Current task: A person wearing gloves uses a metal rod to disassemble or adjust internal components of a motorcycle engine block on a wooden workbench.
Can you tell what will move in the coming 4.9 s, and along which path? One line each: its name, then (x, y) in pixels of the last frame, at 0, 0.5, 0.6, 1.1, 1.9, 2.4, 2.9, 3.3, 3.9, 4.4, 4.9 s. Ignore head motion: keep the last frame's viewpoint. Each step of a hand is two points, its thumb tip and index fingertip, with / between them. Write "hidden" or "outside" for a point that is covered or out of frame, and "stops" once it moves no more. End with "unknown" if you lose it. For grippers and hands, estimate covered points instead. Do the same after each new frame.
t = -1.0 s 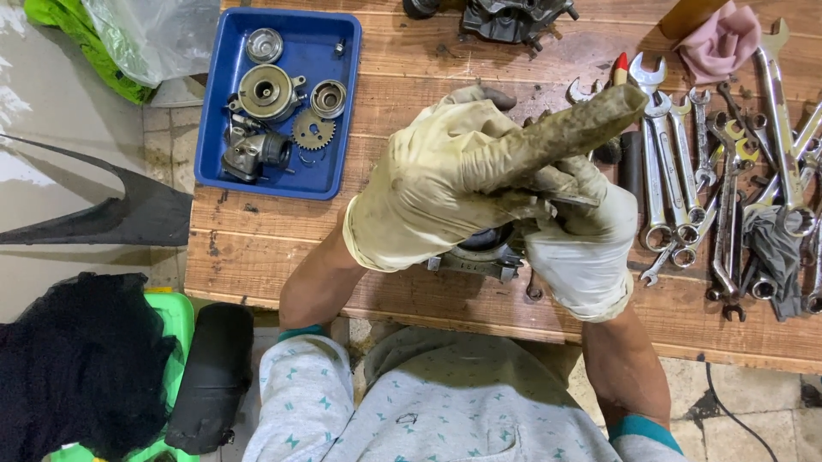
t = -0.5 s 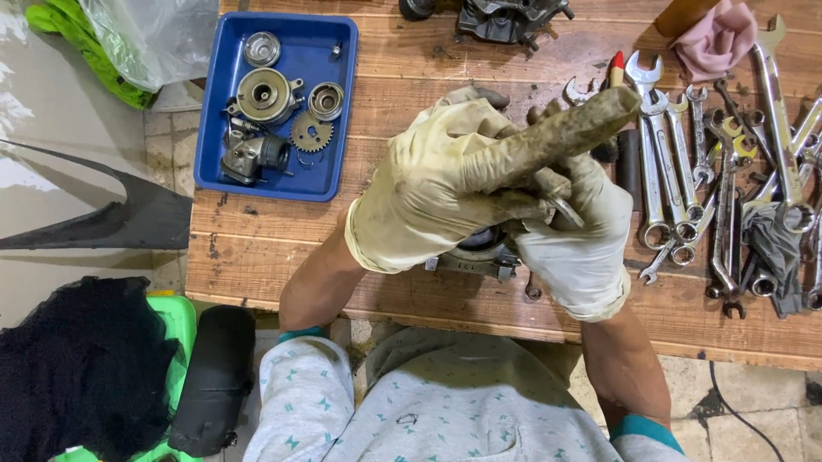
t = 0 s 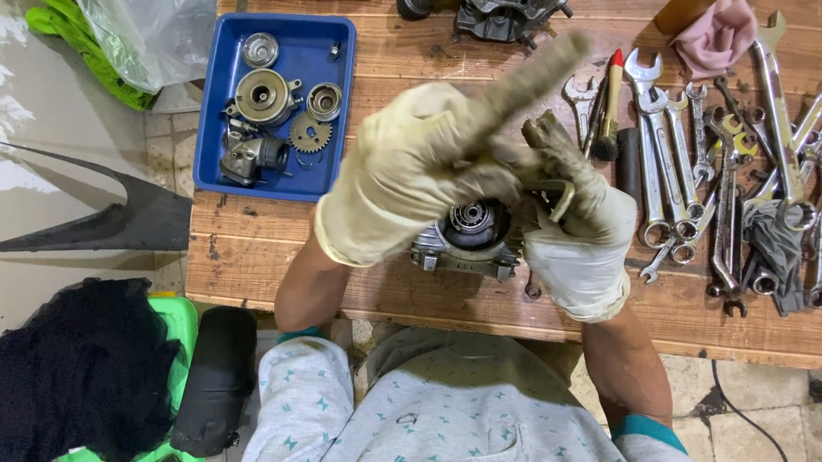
long L-shaped metal rod (hex key): (552, 191) (550, 188) (553, 188) (627, 221) (622, 227) (575, 238) (555, 238) stops
left hand: (510, 169)/(538, 125) (458, 146)/(539, 115) (459, 144)/(538, 117) (494, 169)/(550, 138) (481, 191)/(537, 149) (481, 177)/(500, 136) (355, 74)/(356, 45) (339, 59)/(355, 57) (316, 152)/(309, 154) (456, 197)/(441, 182) (447, 186)/(447, 190)
right hand: (505, 196)/(538, 140) (512, 193)/(558, 133) (509, 193)/(554, 134) (579, 204)/(638, 172) (604, 234)/(648, 196) (562, 244)/(589, 209) (548, 246)/(570, 214) (544, 244)/(566, 214) (545, 244)/(564, 218) (549, 243)/(568, 215) (551, 246)/(570, 219)

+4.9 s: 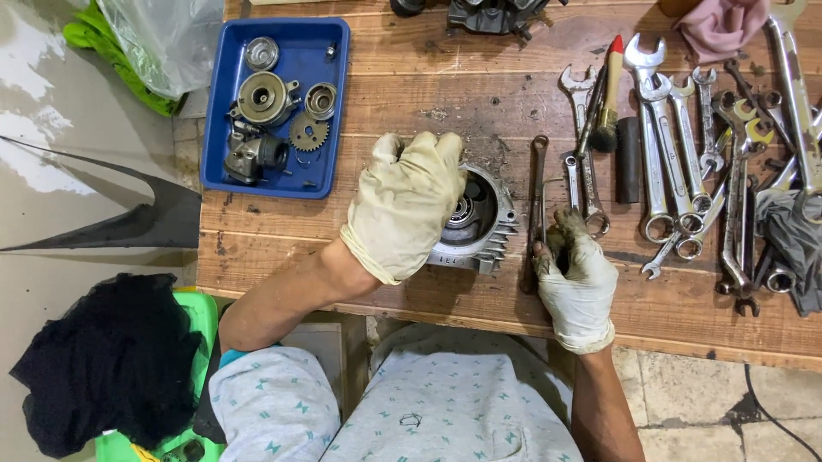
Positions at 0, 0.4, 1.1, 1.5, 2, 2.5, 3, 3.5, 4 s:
long L-shaped metal rod (hex key): (543, 234) (545, 232) (542, 231) (542, 231) (542, 232) (541, 231) (630, 271) (557, 204) (563, 188)
left hand: (435, 181)/(433, 185) (452, 189)/(443, 200) (458, 191)/(446, 191) (469, 185)/(456, 176) (475, 182)/(458, 162) (477, 188)/(460, 161) (463, 170)/(443, 185) (429, 169)/(439, 177) (462, 166)/(456, 146)
right hand: (545, 240)/(563, 213) (542, 240)/(558, 213) (541, 239)/(559, 213) (541, 240)/(558, 214) (540, 239)/(558, 212) (538, 242)/(556, 214) (636, 266)/(650, 254) (534, 206)/(550, 176) (545, 179)/(567, 157)

